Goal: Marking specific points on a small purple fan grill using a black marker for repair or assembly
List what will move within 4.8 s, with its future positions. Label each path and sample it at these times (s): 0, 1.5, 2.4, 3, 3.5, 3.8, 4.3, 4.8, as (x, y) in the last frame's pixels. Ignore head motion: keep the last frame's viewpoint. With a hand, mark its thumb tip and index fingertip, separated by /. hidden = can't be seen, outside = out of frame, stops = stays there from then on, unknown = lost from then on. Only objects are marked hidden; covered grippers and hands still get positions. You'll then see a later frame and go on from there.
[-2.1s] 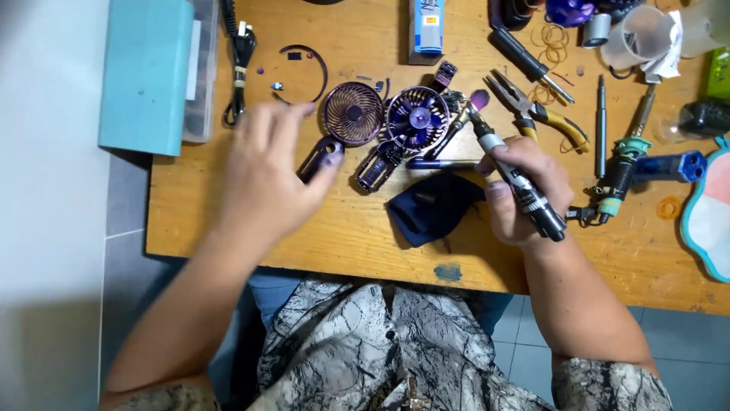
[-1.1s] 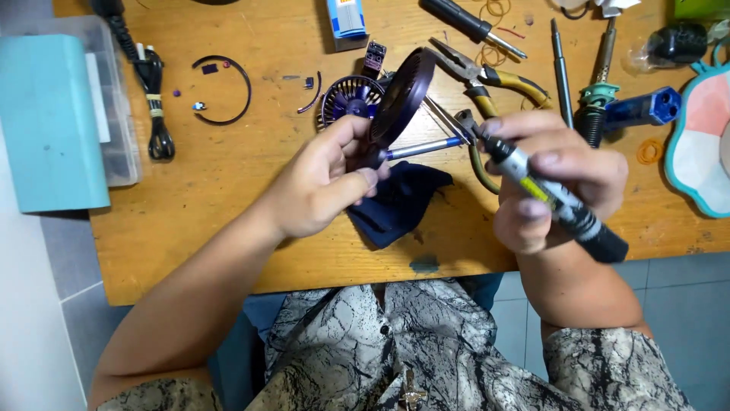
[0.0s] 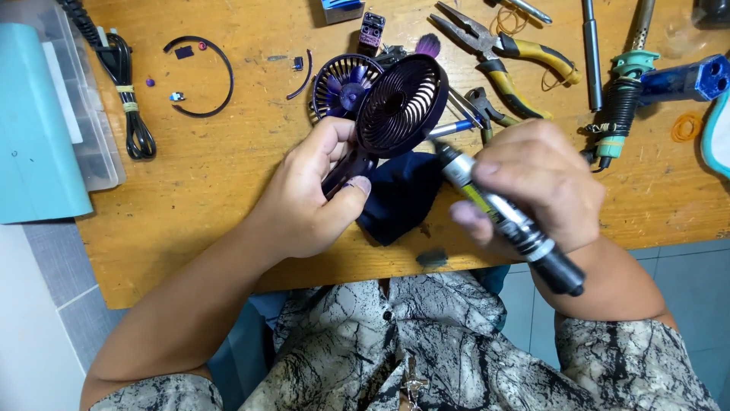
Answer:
black marker with silver label: (508, 217) (514, 208) (484, 226) (487, 223) (490, 215) (493, 205) (494, 201) (494, 198)
left hand: (362, 181)/(371, 145) (369, 183)/(383, 149) (369, 182)/(382, 147) (371, 181)/(383, 148) (376, 180)/(383, 143) stops
right hand: (460, 204)/(482, 182) (460, 201)/(488, 175) (441, 211)/(468, 183) (439, 208)/(465, 182) (441, 198)/(466, 174) (440, 197)/(467, 170) stops

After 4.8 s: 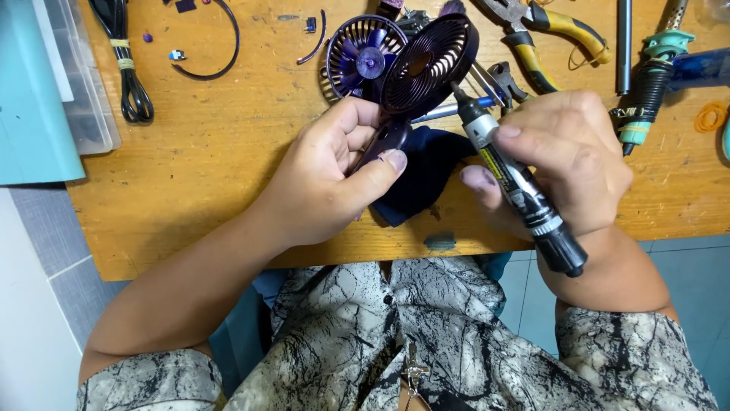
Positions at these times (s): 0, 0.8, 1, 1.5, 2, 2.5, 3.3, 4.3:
black marker with silver label: (520, 183) (506, 190) (512, 187) (504, 192) (495, 193) (497, 184) (479, 195) (494, 184)
left hand: (399, 160)/(402, 131) (397, 156)/(403, 136) (398, 158)/(405, 136) (399, 158)/(399, 138) (403, 158)/(402, 133) (409, 172)/(402, 129) stops
right hand: (459, 176)/(487, 149) (453, 173)/(484, 150) (456, 169)/(486, 150) (450, 176)/(477, 156) (442, 182)/(472, 156) (444, 174)/(471, 144) (434, 184)/(459, 150) (445, 168)/(474, 138)

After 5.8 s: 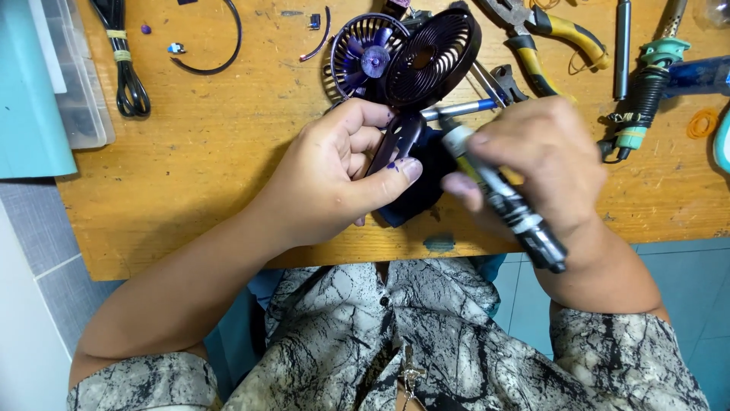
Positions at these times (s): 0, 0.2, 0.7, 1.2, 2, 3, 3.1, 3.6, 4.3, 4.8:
purple fan grill with handle: (423, 75) (428, 80) (437, 67) (431, 84) (430, 98) (434, 101) (433, 102) (432, 106) (435, 109) (435, 113)
black marker with silver label: (502, 194) (531, 181) (640, 169) (589, 211) (571, 203) (586, 201) (562, 215) (597, 204) (604, 205) (623, 193)
left hand: (413, 171)/(404, 127) (409, 168)/(406, 134) (409, 170)/(410, 113) (395, 170)/(396, 105) (387, 175)/(399, 123) stops
right hand: (449, 177)/(477, 144) (476, 172)/(497, 144) (582, 159)/(631, 129) (530, 206)/(554, 161) (515, 190)/(534, 151) (522, 199)/(541, 166) (517, 204)/(534, 169) (537, 191)/(553, 158) (544, 189)/(565, 157) (579, 184)/(589, 145)

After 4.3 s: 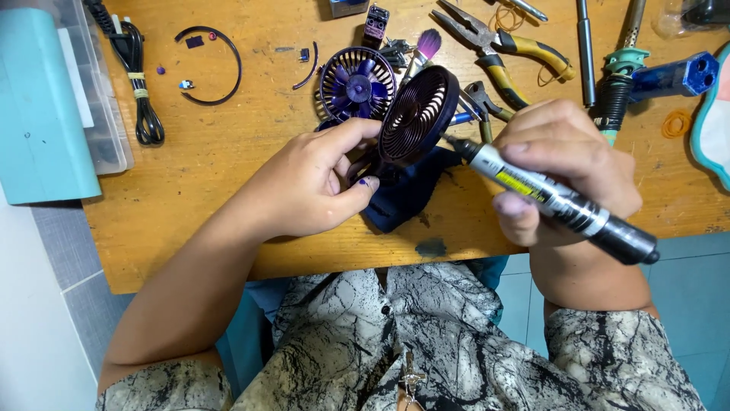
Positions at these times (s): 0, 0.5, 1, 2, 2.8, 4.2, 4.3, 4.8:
black marker with silver label: (554, 200) (569, 188) (549, 203) (542, 208) (528, 214) (557, 199) (563, 194) (558, 203)
right hand: (503, 189)/(518, 159) (531, 183)/(538, 148) (491, 203)/(504, 170) (482, 205)/(498, 174) (480, 216)/(494, 177) (512, 185)/(518, 156) (508, 184)/(517, 154) (513, 191)/(522, 162)

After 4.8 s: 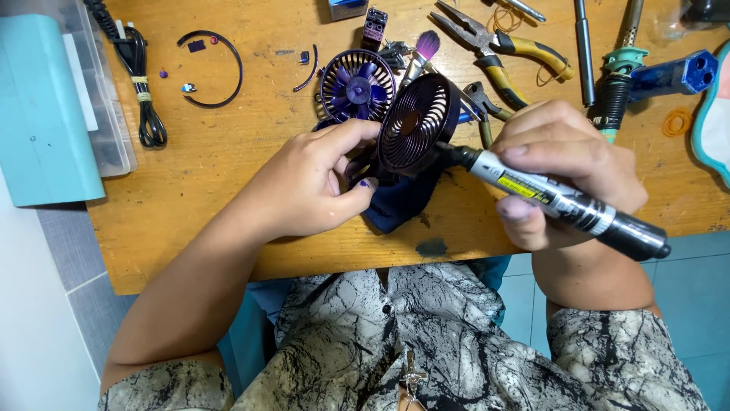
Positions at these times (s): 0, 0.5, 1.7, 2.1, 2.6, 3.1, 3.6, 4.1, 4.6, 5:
purple fan grill with handle: (413, 130) (414, 133) (409, 134) (409, 139) (409, 139) (412, 140) (407, 162) (430, 199) (438, 166) (406, 171)
black marker with silver label: (555, 201) (575, 172) (575, 182) (571, 197) (580, 190) (567, 200) (592, 128) (522, 160) (549, 148) (513, 174)
left hand: (367, 184)/(383, 140) (366, 185)/(384, 141) (359, 186)/(382, 137) (361, 186)/(384, 141) (361, 187)/(384, 143) (362, 187)/(386, 148) (366, 185)/(394, 145) (375, 195)/(417, 150) (368, 202)/(365, 134) (402, 181)/(387, 149)
right hand: (510, 189)/(519, 160) (523, 168)/(530, 137) (519, 182)/(516, 152) (523, 188)/(522, 160) (529, 185)/(528, 163) (514, 194)/(521, 164) (564, 145)/(580, 105) (477, 186)/(506, 154) (488, 148)/(532, 154) (456, 169)/(496, 181)

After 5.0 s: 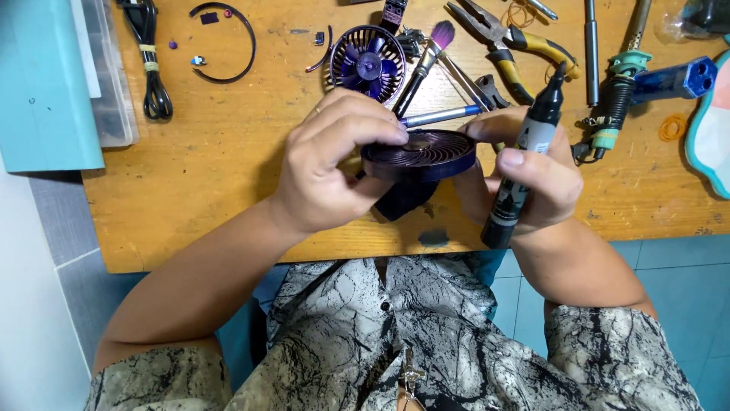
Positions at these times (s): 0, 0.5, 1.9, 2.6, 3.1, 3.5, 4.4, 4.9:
purple fan grill with handle: (417, 155) (408, 144) (403, 126) (404, 128) (404, 126) (404, 129) stops
black marker with silver label: (525, 160) (570, 194) (531, 225) (513, 231) (511, 231) (516, 230) (534, 218) (552, 209)
left hand: (412, 166)/(399, 132) (403, 141)/(393, 129) (412, 150)/(389, 119) (410, 153)/(390, 122) (408, 160)/(388, 122) (403, 140)/(390, 123) (408, 160)/(389, 129) (401, 146)/(387, 131)
right hand: (467, 156)/(510, 164) (547, 215)/(573, 160) (476, 224)/(491, 178) (455, 225)/(482, 180) (449, 225)/(473, 182) (457, 224)/(487, 180) (475, 209)/(491, 171) (493, 198)/(508, 162)

